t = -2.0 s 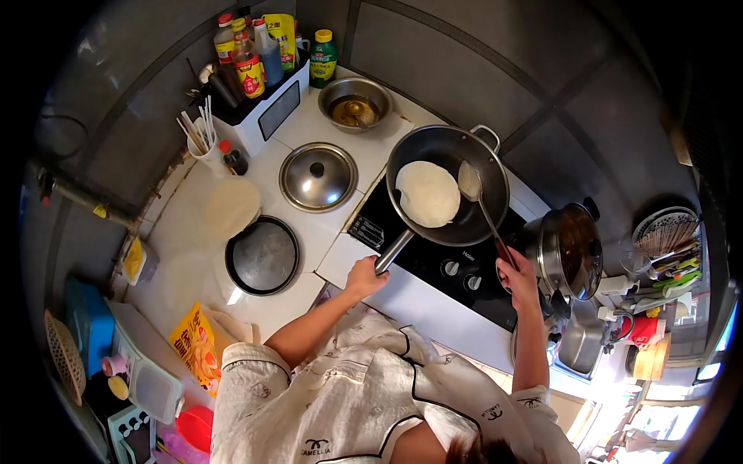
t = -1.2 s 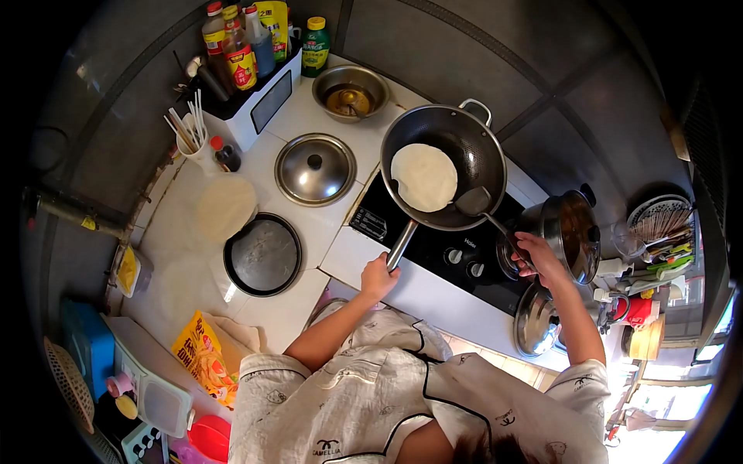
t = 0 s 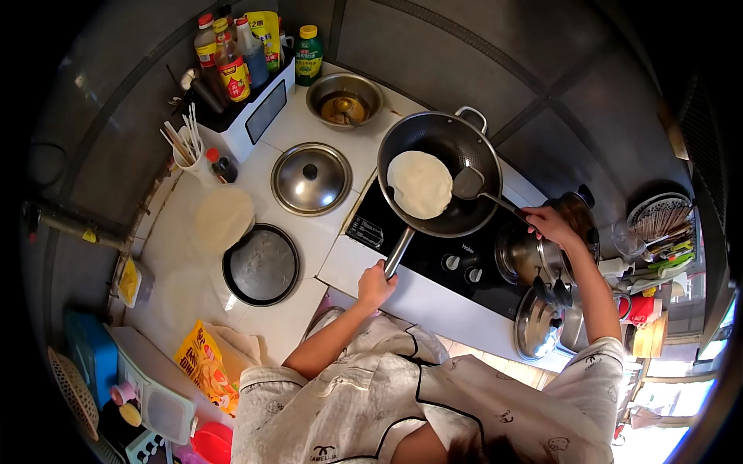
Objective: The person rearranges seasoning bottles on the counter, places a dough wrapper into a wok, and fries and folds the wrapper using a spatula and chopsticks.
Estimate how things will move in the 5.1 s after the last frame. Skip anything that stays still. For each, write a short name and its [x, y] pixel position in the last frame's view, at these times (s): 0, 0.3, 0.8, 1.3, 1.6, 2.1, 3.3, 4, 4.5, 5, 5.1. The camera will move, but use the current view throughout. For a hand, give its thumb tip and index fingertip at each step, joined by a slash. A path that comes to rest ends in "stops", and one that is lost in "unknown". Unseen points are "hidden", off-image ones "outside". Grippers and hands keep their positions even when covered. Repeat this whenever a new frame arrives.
spatula with dark red handle: [498, 201] [503, 196] [500, 184] [499, 180] [499, 176] [506, 189] [488, 220] [489, 227] [501, 213] [501, 196] [499, 194]
right hand: [530, 218]/[522, 211] [537, 214]/[529, 206] [535, 202]/[527, 193] [535, 196]/[527, 187] [534, 192]/[526, 184] [539, 203]/[532, 194] [520, 223]/[512, 227] [521, 241]/[514, 240] [534, 226]/[527, 222] [537, 210]/[531, 204] [534, 209]/[528, 203]

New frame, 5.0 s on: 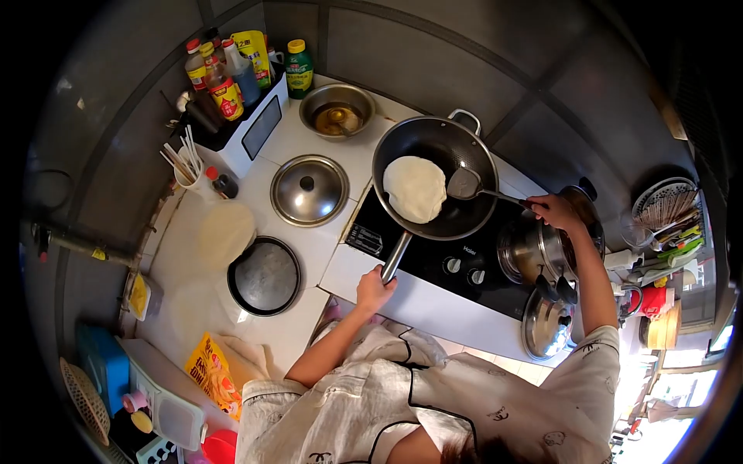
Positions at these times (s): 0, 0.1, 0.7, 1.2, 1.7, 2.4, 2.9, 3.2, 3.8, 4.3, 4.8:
spatula with dark red handle: [497, 195] [494, 194] [486, 205] [457, 226] [442, 226] [441, 224] [441, 223] [441, 224] [441, 224] [441, 224] [446, 212]
pair of wooden chopsticks: [179, 164] [179, 164] [179, 164] [175, 162] [183, 165] [175, 165] [180, 163] [150, 127] [447, 259] [507, 262] [504, 263]
left hand: [394, 279]/[385, 276] [395, 279]/[385, 276] [392, 273]/[382, 270] [177, 162]/[173, 160] [169, 149]/[168, 152] [165, 143]/[162, 143] [171, 144]/[165, 147] [116, 106]/[116, 108] [383, 228]/[384, 226] [446, 254]/[440, 251] [455, 236]/[449, 239]
right hand: [533, 206]/[528, 201] [530, 206]/[524, 200] [515, 229]/[505, 237] [464, 263]/[458, 268] [444, 255]/[443, 256] [451, 259]/[447, 259] [457, 263]/[451, 263] [481, 247]/[478, 242] [479, 245]/[461, 236] [531, 258]/[520, 258] [513, 265]/[508, 261]

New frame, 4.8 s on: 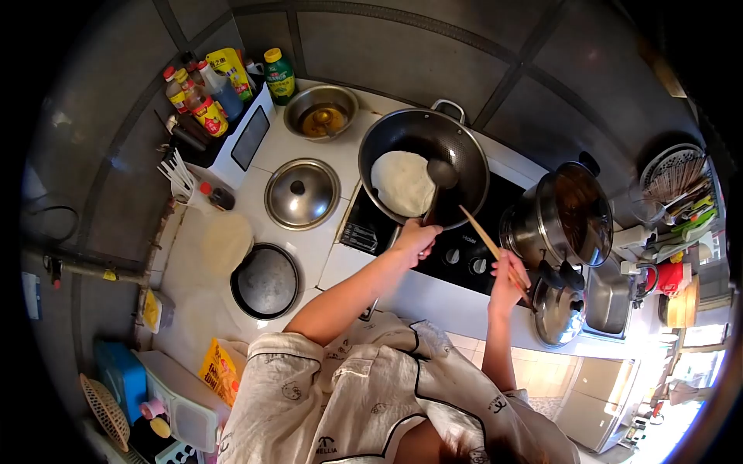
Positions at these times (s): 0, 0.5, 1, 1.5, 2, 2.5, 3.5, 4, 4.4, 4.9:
spatula with dark red handle: [434, 203] [360, 159] [349, 174] [343, 174] [344, 178] [350, 165] [367, 184] [439, 207] [437, 199] [476, 212]
pair of wooden chopsticks: [496, 252] [416, 224] [406, 216] [408, 212] [415, 208] [424, 212] [463, 201] [438, 214] [422, 230] [417, 240]
left hand: [441, 228]/[435, 231] [342, 218]/[333, 212] [331, 228]/[322, 222] [324, 226]/[316, 219] [317, 215]/[308, 206] [320, 187]/[313, 180] [345, 199]/[336, 198] [423, 217]/[425, 242] [431, 228]/[437, 219] [420, 233]/[432, 241]
right hand: [504, 253]/[500, 250] [413, 220]/[413, 214] [402, 209]/[404, 206] [404, 206]/[406, 208] [414, 200]/[414, 204] [421, 204]/[420, 207] [468, 193]/[464, 196] [460, 222]/[451, 215] [455, 251]/[453, 240] [487, 229]/[479, 239]

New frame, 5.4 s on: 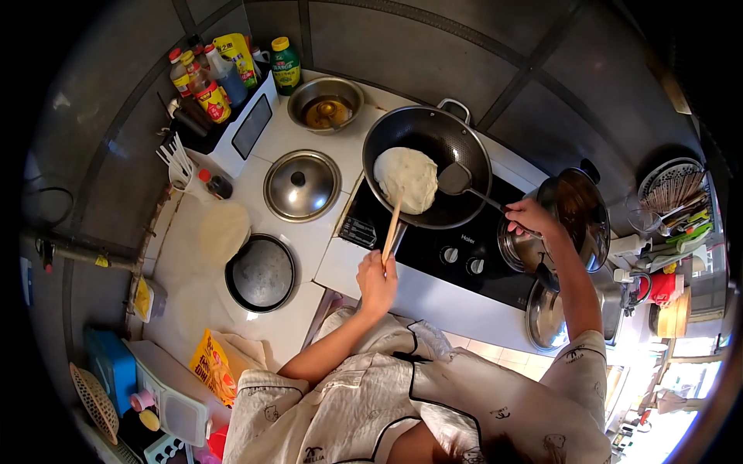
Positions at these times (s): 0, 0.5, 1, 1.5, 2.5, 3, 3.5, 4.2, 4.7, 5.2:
black wok with steel handle: [427, 167] [432, 170] [444, 179] stops
spatula with dark red handle: [485, 198] [499, 204] [509, 203] [508, 188] [507, 208] [497, 216] [494, 216] [495, 224] stops
round white dough wrapper: [405, 180] [410, 179] [423, 181] [424, 182] [421, 181] [423, 179] stops
pair of wooden chopsticks: [389, 242] [361, 228] [348, 189] [351, 192] [412, 201] [436, 204] [420, 178] [433, 186] [422, 188] [434, 201]
left hand: [390, 257]/[388, 265] [363, 240]/[359, 252] [345, 199]/[336, 208] [347, 202]/[338, 210] [407, 221]/[406, 220] [440, 226]/[438, 223] [412, 192]/[412, 186] [424, 199]/[424, 196] [414, 204]/[415, 201] [428, 213]/[430, 211]
right hand: [507, 215]/[503, 213] [526, 213]/[522, 215] [535, 214]/[534, 221] [534, 195]/[538, 203] [536, 212]/[537, 221] [526, 228]/[524, 235] [519, 227]/[518, 234] [522, 239]/[519, 245] stops

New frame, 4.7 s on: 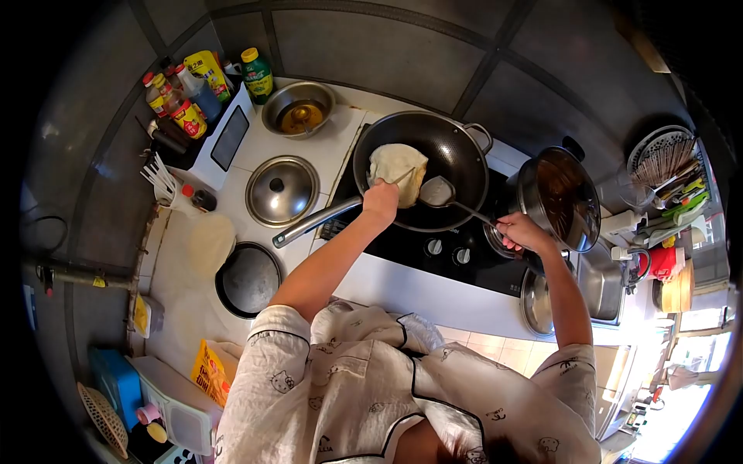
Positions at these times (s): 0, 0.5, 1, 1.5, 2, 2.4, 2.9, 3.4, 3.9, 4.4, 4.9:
spatula with dark red handle: [469, 210] [469, 210] [468, 210] [469, 214] [476, 211] [469, 211] [472, 215] [466, 205] [469, 212] [455, 216] [453, 214]
pair of wooden chopsticks: [395, 182] [408, 194] [399, 191] [400, 196] [398, 188] [385, 184] [390, 189] [386, 188] [382, 187] [379, 182] [379, 180]
left hand: [388, 198]/[389, 196] [403, 206]/[405, 204] [392, 207]/[393, 203] [391, 210]/[392, 206] [387, 200]/[389, 195] [372, 197]/[373, 191] [380, 206]/[377, 196] [372, 202]/[373, 195] [368, 199]/[369, 195] [364, 194]/[365, 190] [363, 191]/[365, 187]
right hand: [499, 224]/[497, 232] [499, 224]/[498, 234] [499, 223]/[497, 232] [500, 228]/[498, 237] [505, 223]/[503, 229] [496, 219]/[496, 229] [497, 221]/[500, 230] [490, 211]/[493, 219] [491, 216]/[496, 225] [474, 218]/[481, 229] [470, 214]/[476, 223]

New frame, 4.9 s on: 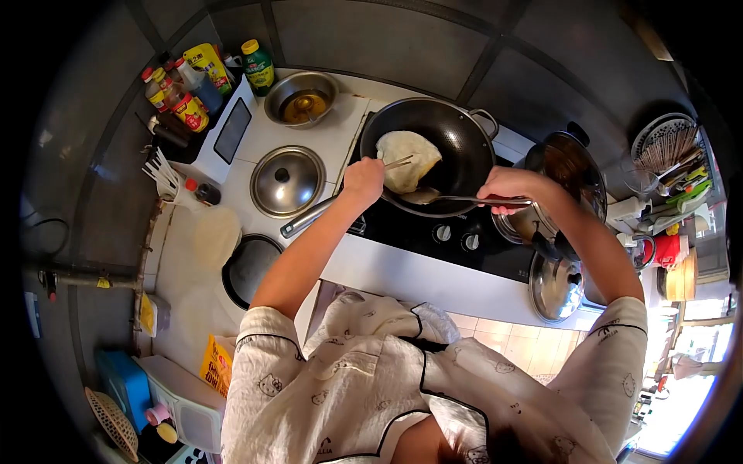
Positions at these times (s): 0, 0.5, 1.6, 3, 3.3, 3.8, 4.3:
spatula with dark red handle: [464, 198] [461, 193] [464, 203] [467, 213] stops
pair of wooden chopsticks: [388, 166] [378, 168] [382, 173] [402, 181] [408, 184] [411, 186] [414, 185]
left hand: [372, 177]/[373, 174] [367, 182]/[363, 176] [366, 182]/[367, 179] [385, 186]/[387, 185] [392, 193]/[393, 190] [395, 195]/[396, 191] [400, 196]/[400, 194]
right hand: [481, 198]/[488, 206] [484, 192]/[486, 204] [478, 206]/[485, 215] [482, 221]/[490, 235] stops

